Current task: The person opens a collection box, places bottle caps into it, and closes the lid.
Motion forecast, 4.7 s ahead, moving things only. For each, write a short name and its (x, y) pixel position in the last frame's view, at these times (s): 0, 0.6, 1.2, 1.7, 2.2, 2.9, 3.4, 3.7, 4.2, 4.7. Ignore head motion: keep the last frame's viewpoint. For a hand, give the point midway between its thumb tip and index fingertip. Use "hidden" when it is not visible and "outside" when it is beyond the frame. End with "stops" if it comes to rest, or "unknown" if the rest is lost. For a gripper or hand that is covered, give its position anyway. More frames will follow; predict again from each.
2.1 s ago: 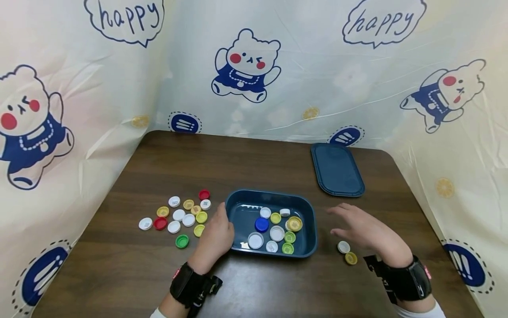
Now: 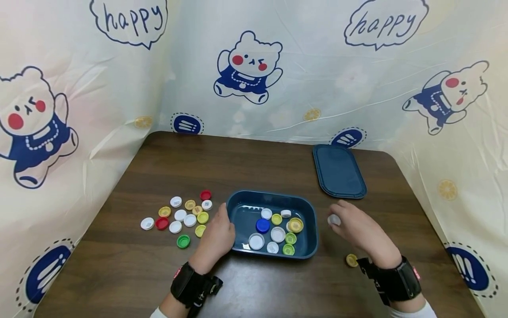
white bottle cap: (334, 220) (295, 204) (262, 208) (258, 211) (255, 214) stops
right hand: (322, 224) (283, 209) (252, 212) (245, 215) (250, 210) (304, 208) (328, 228) (332, 245) (335, 258) (339, 263)

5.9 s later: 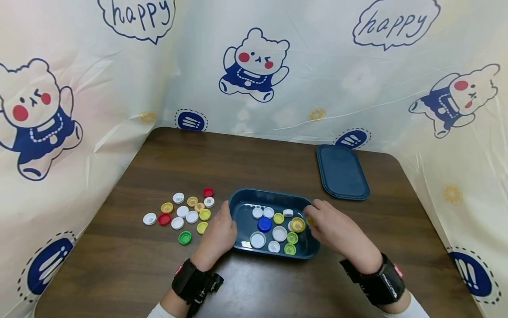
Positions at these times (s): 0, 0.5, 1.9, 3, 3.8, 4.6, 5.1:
gold bottle cap: (310, 221) hidden (253, 222) stops
left hand: (223, 212) (223, 212) (224, 211) (224, 211) (223, 211) (191, 192) (176, 199)
right hand: (300, 225) (253, 220) (262, 202) (303, 210) (306, 216) stops

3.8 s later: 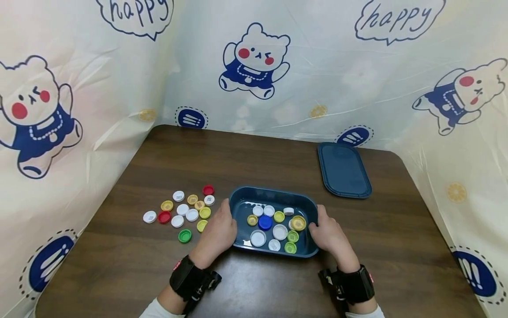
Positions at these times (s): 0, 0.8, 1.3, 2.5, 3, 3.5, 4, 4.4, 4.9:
white bottle cap: (179, 196) (180, 196) (180, 196) (230, 202) (244, 232) (247, 236) stops
left hand: (223, 209) (191, 190) (175, 197) (226, 205) (242, 235) (243, 237) (245, 219) (221, 192) (208, 184)

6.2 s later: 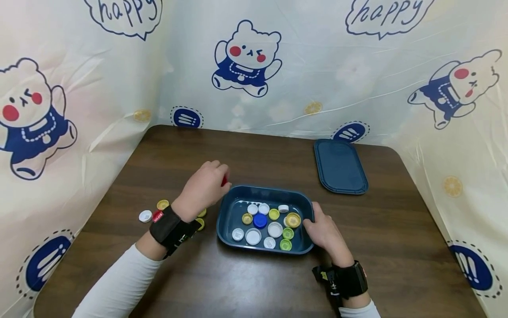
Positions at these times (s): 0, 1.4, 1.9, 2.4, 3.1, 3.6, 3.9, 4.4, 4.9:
red bottle cap: (225, 180) hidden hidden hidden (240, 208) stops
white bottle cap: (205, 198) (205, 198) (205, 198) (205, 198) (205, 198) (208, 198) (210, 195) (226, 192) (239, 210)
left hand: (222, 185) (239, 208) (240, 211) (240, 204) (202, 192) (202, 199) (204, 197) (222, 195) (234, 213)

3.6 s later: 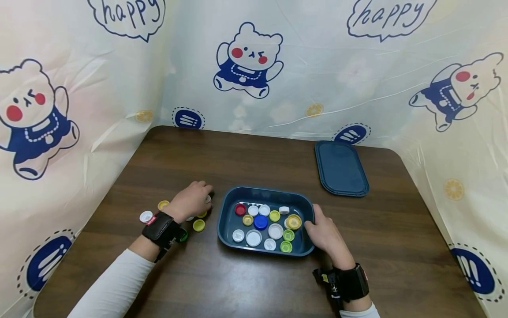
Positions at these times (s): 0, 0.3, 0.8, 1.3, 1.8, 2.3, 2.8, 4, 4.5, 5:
white bottle cap: (209, 199) (211, 196) (227, 193) (239, 211) (239, 221) stops
gold bottle cap: (188, 199) (188, 199) (188, 199) (188, 199) (188, 199) (188, 199) hidden (188, 199) (191, 198) (224, 197)
left hand: (203, 200) (205, 198) (223, 196) (235, 214) (237, 221) (235, 212) (211, 194) (183, 202) (185, 201) (220, 202)

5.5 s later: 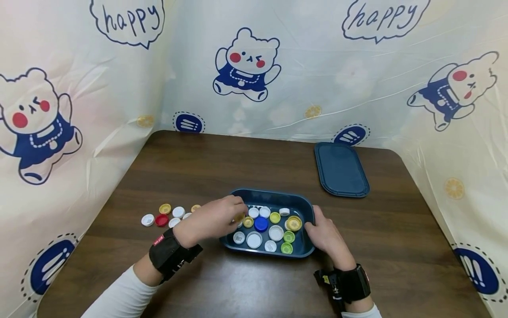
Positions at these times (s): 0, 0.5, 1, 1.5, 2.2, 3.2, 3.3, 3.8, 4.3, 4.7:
gold bottle cap: (236, 219) hidden hidden hidden (237, 232) stops
yellow bottle cap: (202, 214) (202, 214) (202, 214) (202, 214) (202, 214) (202, 214) (202, 214) (205, 214) (205, 214) (211, 205)
left hand: (237, 223) (239, 228) (239, 233) (240, 230) (206, 202) (198, 217) (199, 217) (202, 217) (202, 218) (209, 208)

